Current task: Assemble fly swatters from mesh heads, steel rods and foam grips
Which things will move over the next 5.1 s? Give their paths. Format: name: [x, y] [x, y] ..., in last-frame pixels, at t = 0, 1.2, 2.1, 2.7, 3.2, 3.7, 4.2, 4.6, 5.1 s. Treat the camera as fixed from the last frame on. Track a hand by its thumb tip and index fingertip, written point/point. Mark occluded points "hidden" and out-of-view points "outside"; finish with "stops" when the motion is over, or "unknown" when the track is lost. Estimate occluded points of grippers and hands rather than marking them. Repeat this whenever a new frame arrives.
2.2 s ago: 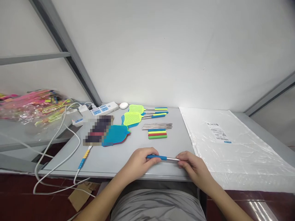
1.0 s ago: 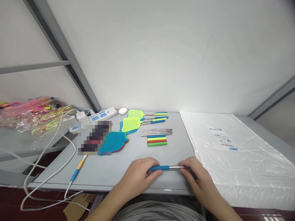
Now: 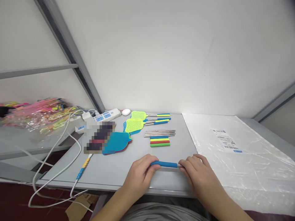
blue foam grip: [164, 164] [160, 159] [179, 131] [161, 162] [167, 153] [169, 146] [164, 143] stops
steel rod: [180, 165] hidden hidden [176, 159] [191, 136] [177, 126] [181, 125] [180, 126] [178, 127]
left hand: [158, 165]/[159, 166] [151, 161]/[153, 164] [180, 135]/[172, 132] [169, 159]/[156, 168] [165, 155]/[162, 155] [167, 151]/[164, 150] [163, 147]/[158, 149] stops
right hand: [183, 167]/[179, 167] [173, 158]/[180, 163] [181, 134]/[189, 143] [186, 154]/[188, 157] [199, 138]/[199, 138] [182, 131]/[182, 132] [185, 130]/[185, 131] [184, 131]/[184, 132] [184, 132]/[183, 133]

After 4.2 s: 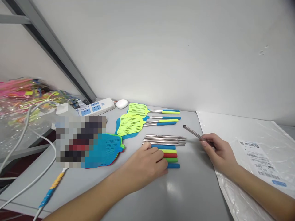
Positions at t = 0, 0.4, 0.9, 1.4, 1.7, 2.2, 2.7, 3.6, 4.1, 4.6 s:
steel rod: [199, 136] [197, 138] [195, 141] [193, 142] [192, 142] [180, 131] [162, 134] [167, 135] [170, 134] [170, 134]
left hand: [168, 168]/[159, 168] [168, 172]/[160, 169] [166, 169]/[160, 169] [164, 165]/[158, 167] [164, 166]/[160, 166] [176, 180]/[178, 153] [172, 175]/[172, 147] [160, 146]/[159, 129] [162, 144]/[160, 129] [164, 148]/[162, 133]
right hand: [202, 142]/[201, 143] [201, 143]/[200, 144] [201, 146]/[199, 146] [200, 147]/[198, 146] [199, 147]/[198, 146] [191, 137]/[186, 133] [172, 133]/[170, 134] [180, 152]/[185, 128] [176, 154]/[183, 129] [177, 153]/[184, 129]

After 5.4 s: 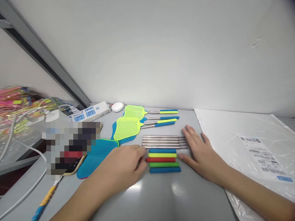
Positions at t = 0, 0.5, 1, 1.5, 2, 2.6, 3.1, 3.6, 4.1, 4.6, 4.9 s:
blue foam grip: [165, 169] [165, 169] [165, 169] [165, 171] [165, 170] [164, 169] [168, 174] stops
neon yellow mesh swatter head: [127, 128] [127, 128] [127, 128] [127, 128] [127, 128] [127, 128] [127, 128] [127, 128] [127, 128] [127, 128] [127, 114]
steel rod: [150, 123] [150, 123] [150, 123] [150, 123] [150, 123] [150, 123] [150, 123] [150, 123] [150, 123] [147, 126] [152, 115]
neon yellow foam grip: [167, 121] [167, 121] [167, 121] [167, 121] [167, 121] [167, 121] [167, 121] [167, 121] [167, 121] [173, 114] [183, 123]
left hand: [144, 158]/[140, 166] [147, 160]/[142, 170] [149, 159]/[142, 169] [154, 182]/[139, 175] [153, 176]/[141, 177] [153, 176]/[143, 179] [182, 188]/[175, 149] [183, 183]/[170, 140] [184, 188]/[168, 143] stops

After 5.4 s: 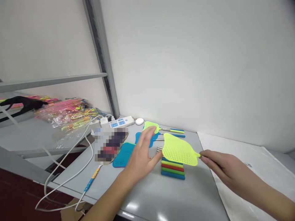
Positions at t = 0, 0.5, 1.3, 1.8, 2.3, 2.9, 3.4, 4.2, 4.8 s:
neon yellow mesh swatter head: [179, 150] [170, 199] [172, 216] [177, 205] [151, 186] [128, 155] [127, 154] [130, 152] [130, 152]
steel rod: hidden hidden hidden hidden [192, 186] [141, 161] [142, 161] [229, 190] [214, 211]
neon yellow foam grip: [211, 158] [259, 202] outside [264, 215] [244, 186] [173, 144] [172, 143] [205, 201] [167, 192]
left hand: [162, 151]/[160, 131] [163, 201]/[160, 178] [164, 210]/[161, 179] [163, 212]/[167, 206] [140, 182]/[145, 189] [107, 174]/[109, 186] [136, 175]/[136, 161] [203, 219]/[203, 205] [176, 205]/[174, 202]
right hand: [203, 158]/[201, 163] [215, 213]/[205, 212] outside [219, 214]/[209, 218] [193, 192]/[187, 178] [144, 156]/[134, 153] [142, 160]/[135, 155] [238, 185]/[205, 169] [240, 220]/[235, 218]

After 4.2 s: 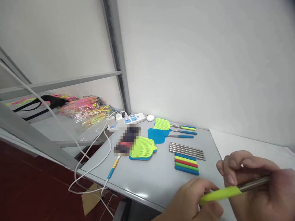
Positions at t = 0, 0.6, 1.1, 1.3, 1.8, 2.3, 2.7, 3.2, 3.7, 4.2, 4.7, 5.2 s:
steel rod: [254, 184] [237, 205] [226, 205] [220, 201] outside outside [219, 196] [215, 168] [224, 170] [232, 173] [206, 184] [199, 196]
neon yellow foam grip: [220, 195] [196, 196] [190, 191] [186, 189] [208, 213] [203, 215] [209, 203] [198, 153] [235, 169] [182, 181] [206, 187] [194, 179]
left hand: [225, 208]/[221, 197] [196, 194]/[191, 192] [191, 190]/[188, 188] [186, 189]/[185, 186] [200, 216]/[209, 206] [194, 212]/[187, 210] [191, 198]/[183, 211] [205, 165]/[206, 165] [221, 163]/[219, 162] [196, 180]/[181, 190] [202, 187]/[202, 184] [184, 177]/[182, 176]
right hand: [266, 178]/[229, 162] [263, 213]/[256, 212] [253, 213]/[248, 216] [244, 212]/[238, 209] outside/[216, 219] [221, 220]/outside [227, 205]/[229, 211] [213, 170]/[220, 186] [232, 172]/[245, 182] [245, 175]/[250, 181] [224, 184]/[212, 179] [212, 197]/[202, 188]

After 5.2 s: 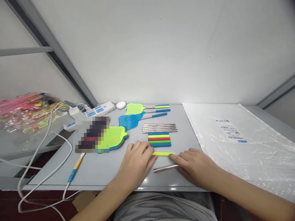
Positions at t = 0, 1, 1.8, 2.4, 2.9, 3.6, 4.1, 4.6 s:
steel rod: [169, 167] [166, 161] [156, 120] [157, 124] stops
neon yellow foam grip: [163, 154] [158, 152] [158, 152] [158, 152] [158, 152] [159, 150] stops
left hand: [154, 155]/[152, 155] [150, 161]/[152, 156] [152, 165]/[153, 164] [151, 164]/[154, 163] [151, 163]/[154, 162] [153, 165]/[157, 155] stops
right hand: [180, 163]/[171, 159] [174, 162]/[170, 154] [160, 120]/[159, 122] [158, 122]/[157, 125] [181, 142]/[175, 138] [171, 179]/[164, 158] unknown

